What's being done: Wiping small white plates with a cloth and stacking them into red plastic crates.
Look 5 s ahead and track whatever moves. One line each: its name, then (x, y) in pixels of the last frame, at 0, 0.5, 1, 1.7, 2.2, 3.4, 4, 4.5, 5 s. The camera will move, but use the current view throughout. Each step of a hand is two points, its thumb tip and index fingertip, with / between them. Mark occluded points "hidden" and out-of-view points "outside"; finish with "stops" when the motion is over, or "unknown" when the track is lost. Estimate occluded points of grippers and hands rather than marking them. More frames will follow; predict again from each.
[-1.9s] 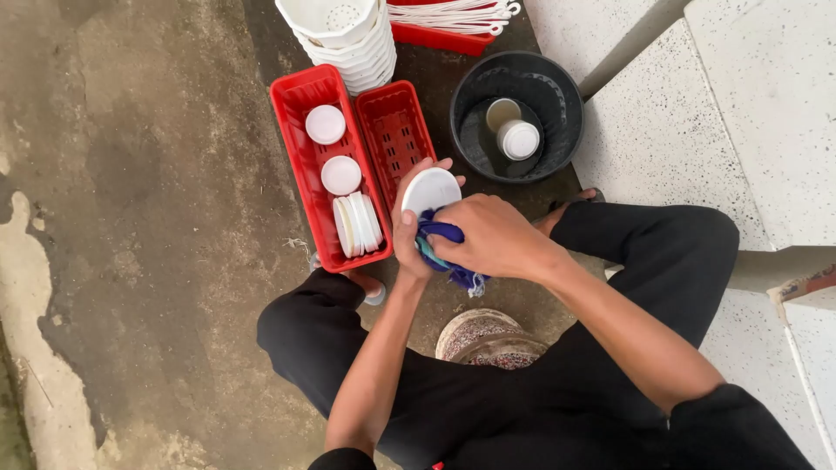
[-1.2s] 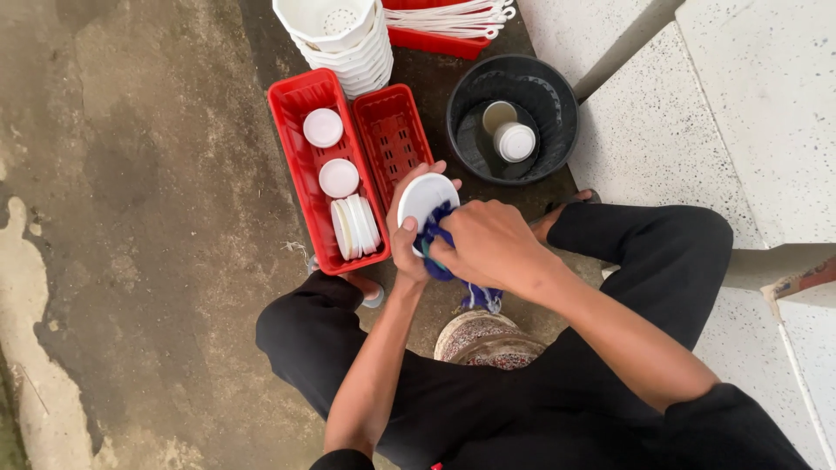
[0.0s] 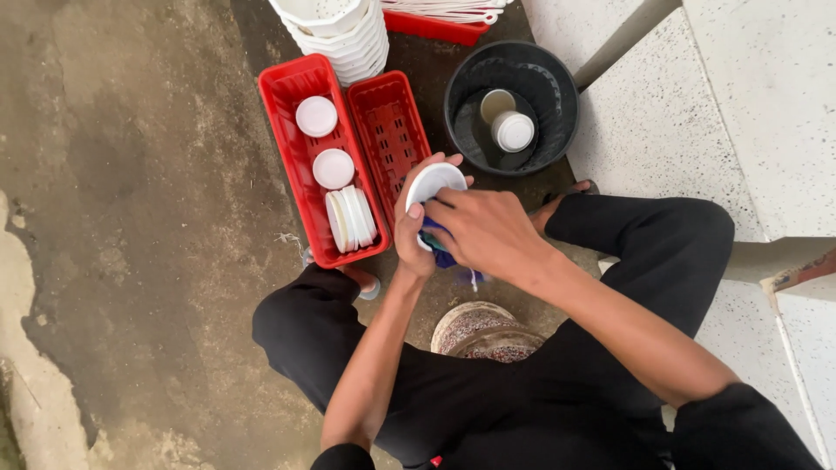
blue and teal cloth: (439, 243) (448, 257) (494, 168) (504, 172) (487, 148) (442, 156) (438, 186) (457, 180) (490, 183)
small white plate: (432, 193) (438, 195) (419, 197) (441, 180) (459, 202) (429, 214) (405, 194) (415, 183) (455, 181)
left hand: (413, 208)/(441, 155) (423, 213)/(445, 156) (386, 199)/(410, 142) (443, 183)/(426, 145) (451, 193)/(461, 151) (424, 176)/(466, 170) (381, 161)/(424, 136) (395, 179)/(401, 140) (462, 191)/(459, 138)
right hand: (429, 228)/(430, 215) (440, 229)/(439, 222) (540, 133)/(516, 111) (464, 200)/(482, 169) (494, 171)/(501, 135) (436, 184)/(438, 161) (428, 239)/(427, 213) (438, 210)/(465, 194) (475, 196)/(466, 192)

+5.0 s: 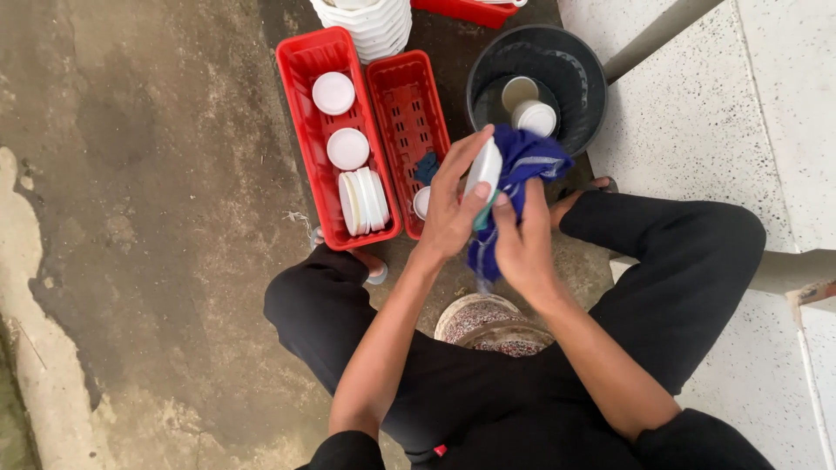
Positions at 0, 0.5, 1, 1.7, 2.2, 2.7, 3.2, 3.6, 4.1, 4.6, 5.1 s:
blue and teal cloth: (520, 176) (502, 192) (458, 171) (468, 152) (465, 171) (471, 175) (515, 124) (499, 179) (488, 164) (506, 154) (501, 144)
small white plate: (483, 172) (413, 174) (337, 139) (347, 147) stops
small white plate: (423, 202) (423, 202) (423, 202) (423, 202) (437, 201) (450, 171) (475, 113) (471, 155) (494, 207) (477, 198) (457, 187)
left hand: (491, 183)/(491, 127) (367, 155)/(411, 120) (367, 136)/(318, 114) (434, 138)/(436, 124) (449, 208)/(427, 195) (449, 204)/(445, 211) (457, 129)/(447, 111) (504, 183)/(483, 129) (490, 209)/(502, 159) (520, 175)/(519, 138) (412, 188)/(455, 122)
right hand: (503, 189)/(494, 185) (513, 190)/(504, 173) (469, 178)/(459, 160) (473, 154)/(470, 139) (474, 174)/(471, 159) (479, 176)/(476, 165) (525, 123)/(535, 88) (505, 176)/(496, 137) (510, 171)/(497, 142) (509, 167)/(498, 140) (501, 209)/(509, 177)

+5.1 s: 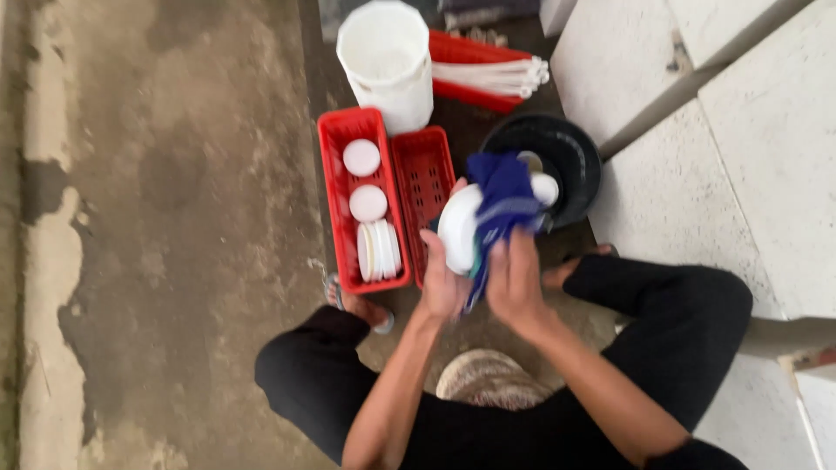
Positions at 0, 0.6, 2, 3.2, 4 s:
blue and teal cloth: (503, 202) (507, 189) (524, 259) (500, 231) (493, 262)
small white plate: (460, 228) (477, 228) (496, 231) (474, 205) (476, 219)
left hand: (424, 229)/(462, 180) (474, 233)/(495, 185) (457, 213)/(494, 177) (458, 203)/(478, 178) (477, 219)/(485, 187)
right hand: (502, 259)/(510, 230) (502, 213)/(531, 178) (551, 235)/(539, 204) (497, 262)/(486, 252) (482, 282)/(486, 262)

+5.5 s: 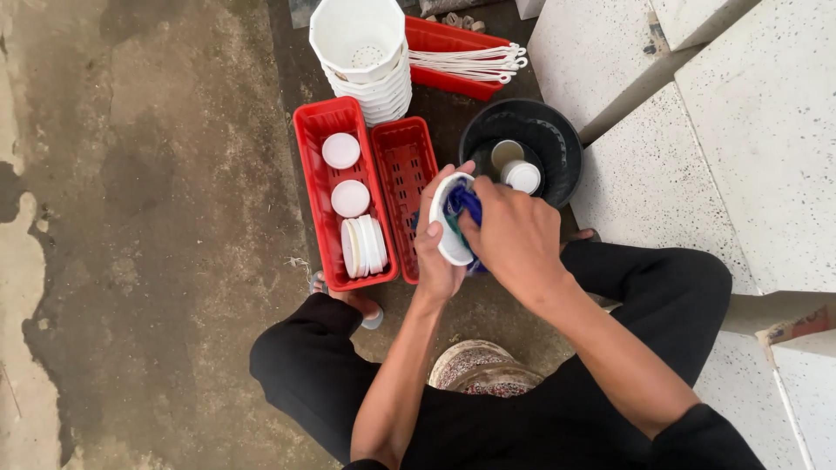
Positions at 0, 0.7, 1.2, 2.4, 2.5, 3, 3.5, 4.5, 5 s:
blue and teal cloth: (462, 213) (476, 222) (472, 201) (469, 197) (477, 234) (472, 204) (467, 193) (465, 243) (465, 245)
small white plate: (448, 219) (461, 218) (453, 207) (451, 207) (453, 209) (451, 208) (443, 205) (443, 198) (441, 195)
left hand: (430, 219)/(448, 167) (472, 221)/(463, 173) (473, 210)/(449, 162) (484, 218)/(459, 165) (478, 218)/(460, 167) (481, 220)/(457, 166) (463, 210)/(444, 160) (458, 206)/(455, 164) (442, 206)/(448, 162)
right hand: (469, 212)/(479, 205) (473, 239)/(475, 226) (466, 214)/(470, 197) (464, 215)/(470, 211) (460, 238)/(468, 240) (459, 223)/(469, 217) (457, 202)/(466, 180) (453, 216)/(452, 218) (450, 223)/(448, 220)

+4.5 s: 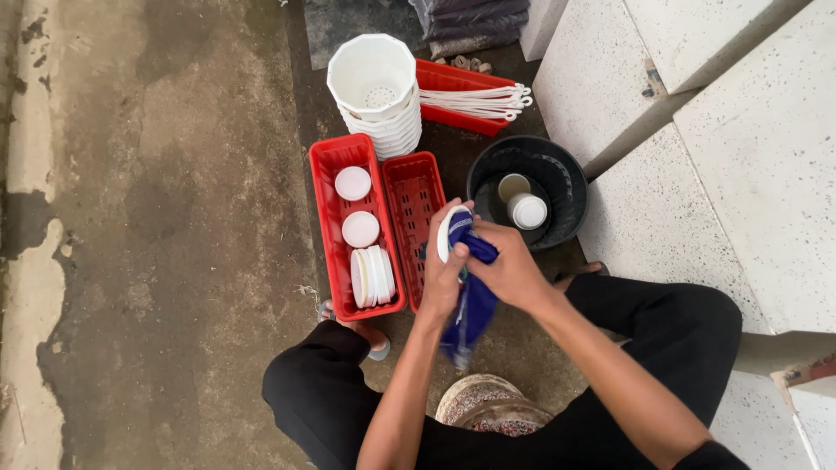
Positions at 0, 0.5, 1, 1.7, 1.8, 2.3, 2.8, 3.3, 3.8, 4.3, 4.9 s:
blue and teal cloth: (470, 277) (471, 279) (483, 265) (489, 235) (513, 225) (502, 232) (489, 258) (468, 257) (475, 257) (495, 237) (501, 221)
small white plate: (449, 234) (447, 232) (457, 233) (447, 241) (438, 238) (464, 230) (467, 268) (446, 232) (453, 237) (458, 241) (465, 238)
left hand: (463, 243)/(460, 201) (448, 242)/(454, 199) (469, 246)/(469, 197) (451, 244)/(455, 193) (419, 240)/(429, 189) (470, 242)/(447, 199) (473, 248)/(470, 241) (406, 232)/(426, 217) (425, 245)/(447, 218) (435, 255)/(461, 225) (477, 239)/(475, 216)
right hand: (459, 251)/(458, 253) (456, 257)/(454, 255) (469, 252)/(468, 253) (489, 236)/(483, 230) (530, 218)/(519, 210) (503, 227)/(502, 243) (484, 253)/(488, 239) (468, 245)/(468, 263) (478, 243)/(476, 267) (485, 242)/(494, 259) (492, 227)/(499, 247)

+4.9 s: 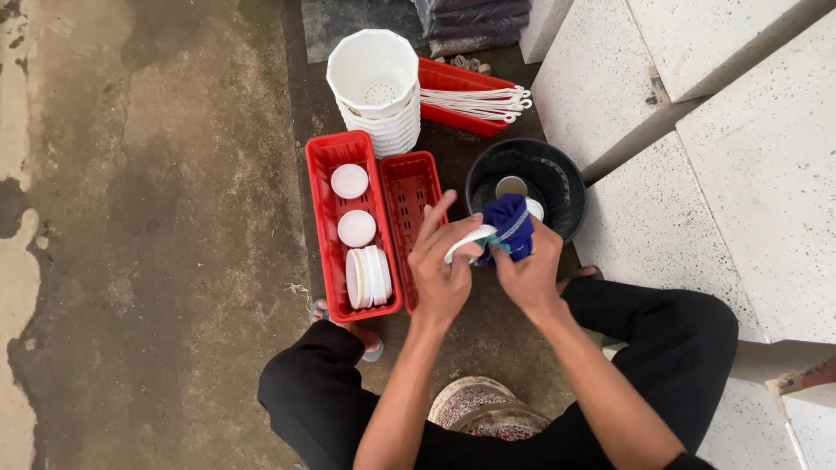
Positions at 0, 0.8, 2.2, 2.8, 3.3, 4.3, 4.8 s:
blue and teal cloth: (506, 226) (451, 263) (498, 221) (543, 251) (549, 232) (541, 238) (535, 235)
small white plate: (470, 243) (433, 229) hidden hidden hidden hidden hidden
stack of small white plates: (534, 209) (534, 209) (534, 209) (534, 209) (519, 222) (516, 231) (506, 222)
left hand: (484, 245)/(482, 221) (388, 228)/(417, 205) (465, 221)/(469, 238) (514, 221)/(512, 220) (522, 234)/(524, 212) (521, 255)/(516, 216) (500, 254)/(499, 212)
right hand: (497, 231)/(503, 252) (447, 246)/(452, 265) (504, 209)/(498, 214) (541, 243)/(562, 235) (556, 218)/(563, 220) (549, 220)/(560, 229) (540, 221)/(544, 219)

